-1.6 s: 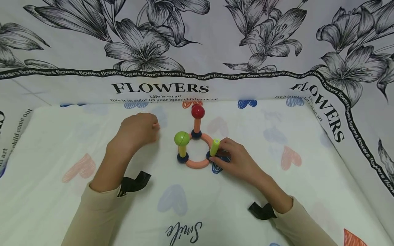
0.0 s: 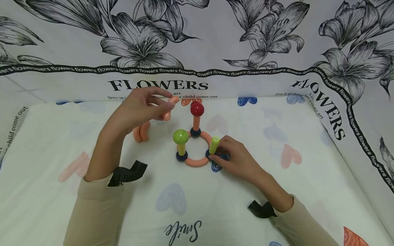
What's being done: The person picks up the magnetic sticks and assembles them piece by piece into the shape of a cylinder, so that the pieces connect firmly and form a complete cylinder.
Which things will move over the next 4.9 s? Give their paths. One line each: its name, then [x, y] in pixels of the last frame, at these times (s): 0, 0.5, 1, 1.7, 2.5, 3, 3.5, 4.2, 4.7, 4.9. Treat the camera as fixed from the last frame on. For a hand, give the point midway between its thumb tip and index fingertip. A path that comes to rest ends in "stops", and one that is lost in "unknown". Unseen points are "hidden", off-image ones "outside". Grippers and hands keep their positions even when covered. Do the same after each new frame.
curved orange magnetic stick: [169, 107] [180, 114] [180, 115] [180, 117] [180, 118] [180, 117] [178, 118] [178, 118] [178, 118] [174, 123]
left hand: [170, 101] [178, 107] [179, 109] [179, 110] [177, 117] [178, 118] [171, 116] [186, 131] [187, 133] [184, 135]

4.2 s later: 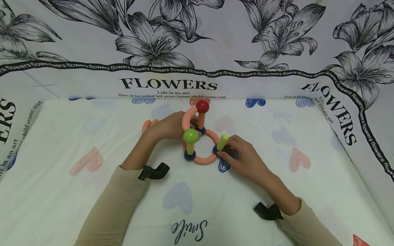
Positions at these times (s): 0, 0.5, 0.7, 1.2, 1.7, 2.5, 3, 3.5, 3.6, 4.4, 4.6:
magnetic stick assembly with ring base: [203, 141] [202, 141] [202, 143] [197, 145] stops
curved orange magnetic stick: [187, 117] [187, 117] [183, 122] [179, 137] [179, 143] [182, 145] stops
left hand: [195, 130] [196, 133] [192, 134] [178, 139] [166, 143] [171, 146] [169, 145] [174, 146] stops
right hand: [214, 153] [214, 152] [214, 151] [210, 145] [206, 137] [204, 98] [198, 108] [197, 111] [199, 110] [205, 105] [204, 110]

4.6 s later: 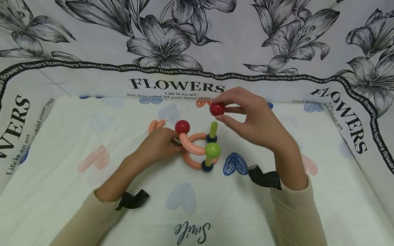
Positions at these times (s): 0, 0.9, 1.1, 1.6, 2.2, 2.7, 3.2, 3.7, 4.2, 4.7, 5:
curved orange magnetic stick: [160, 124] [160, 124] [160, 124] [160, 124] [160, 124] [160, 124] [160, 124] [160, 124] [160, 124] [164, 125] [169, 127]
red magnetic ball: [217, 109] [218, 118] [218, 118] [218, 118] [218, 118] [218, 118] [217, 117] [216, 115] stops
left hand: [180, 147] [180, 147] [180, 147] [180, 149] [179, 148] [180, 148] [180, 150] [178, 149] [159, 131] [159, 126] [166, 125]
right hand: [212, 112] [212, 123] [212, 123] [213, 122] [215, 125] [209, 136] [206, 138] stops

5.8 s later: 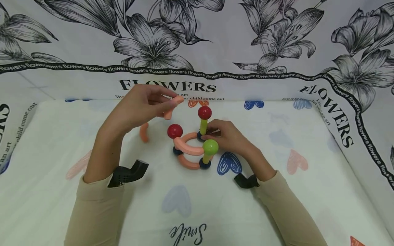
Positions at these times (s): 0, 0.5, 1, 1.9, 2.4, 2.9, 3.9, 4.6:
curved orange magnetic stick: [187, 149] [187, 149] [187, 149] [187, 149] [187, 149] [187, 149] [193, 153] [204, 153]
curved orange magnetic stick: [172, 105] [180, 111] [183, 114] [184, 114] [185, 115] [185, 115] [179, 117] [175, 126]
red magnetic ball: [204, 113] [204, 113] [204, 113] [204, 113] [204, 113] [204, 113] [195, 109] [187, 112]
left hand: [174, 101] [179, 108] [184, 111] [184, 111] [181, 106] [192, 129] [194, 132] [188, 137]
right hand: [197, 136] [197, 136] [197, 136] [201, 133] [212, 132] [205, 163] [204, 159] [207, 152]

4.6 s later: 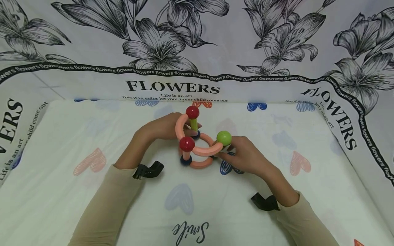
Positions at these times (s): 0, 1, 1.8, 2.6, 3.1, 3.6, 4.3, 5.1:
magnetic stick assembly with ring base: [199, 143] [200, 142] [200, 143] [201, 147] [202, 147] [204, 149] stops
curved orange magnetic stick: [207, 152] [214, 146] [215, 145] [222, 145] [225, 140] [227, 138] [227, 133] [226, 133]
curved orange magnetic stick: [180, 126] [181, 127] [182, 128] [184, 145] [190, 153] [195, 157] [204, 160] [206, 162]
red magnetic ball: [192, 112] [190, 112] [191, 113] [185, 124] [182, 133] [183, 139] [186, 144] [187, 148]
left hand: [192, 136] [193, 133] [193, 133] [180, 143] [179, 148] [181, 154] [184, 160] [183, 163]
right hand: [210, 152] [213, 144] [212, 143] [211, 143] [208, 140] [208, 142] [205, 139] [207, 139]

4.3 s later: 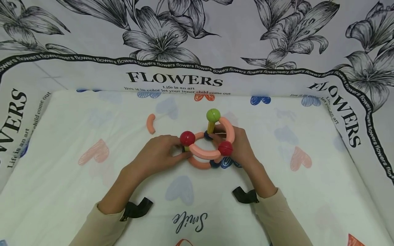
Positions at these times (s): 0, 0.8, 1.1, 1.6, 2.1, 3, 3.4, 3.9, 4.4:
curved orange magnetic stick: [229, 128] [228, 128] [229, 127] [231, 126] [230, 123] [225, 117] stops
curved orange magnetic stick: [204, 154] [207, 156] [211, 157] [215, 157] [215, 155] [216, 149] stops
red magnetic ball: [187, 139] [188, 142] [191, 143] [194, 146] [195, 145] stops
left hand: [185, 154] [184, 157] [187, 158] [190, 159] [187, 159] [154, 124] [148, 114] [145, 118] [151, 121]
right hand: [207, 133] [209, 133] [218, 138] [223, 161] [218, 159] [217, 151] stops

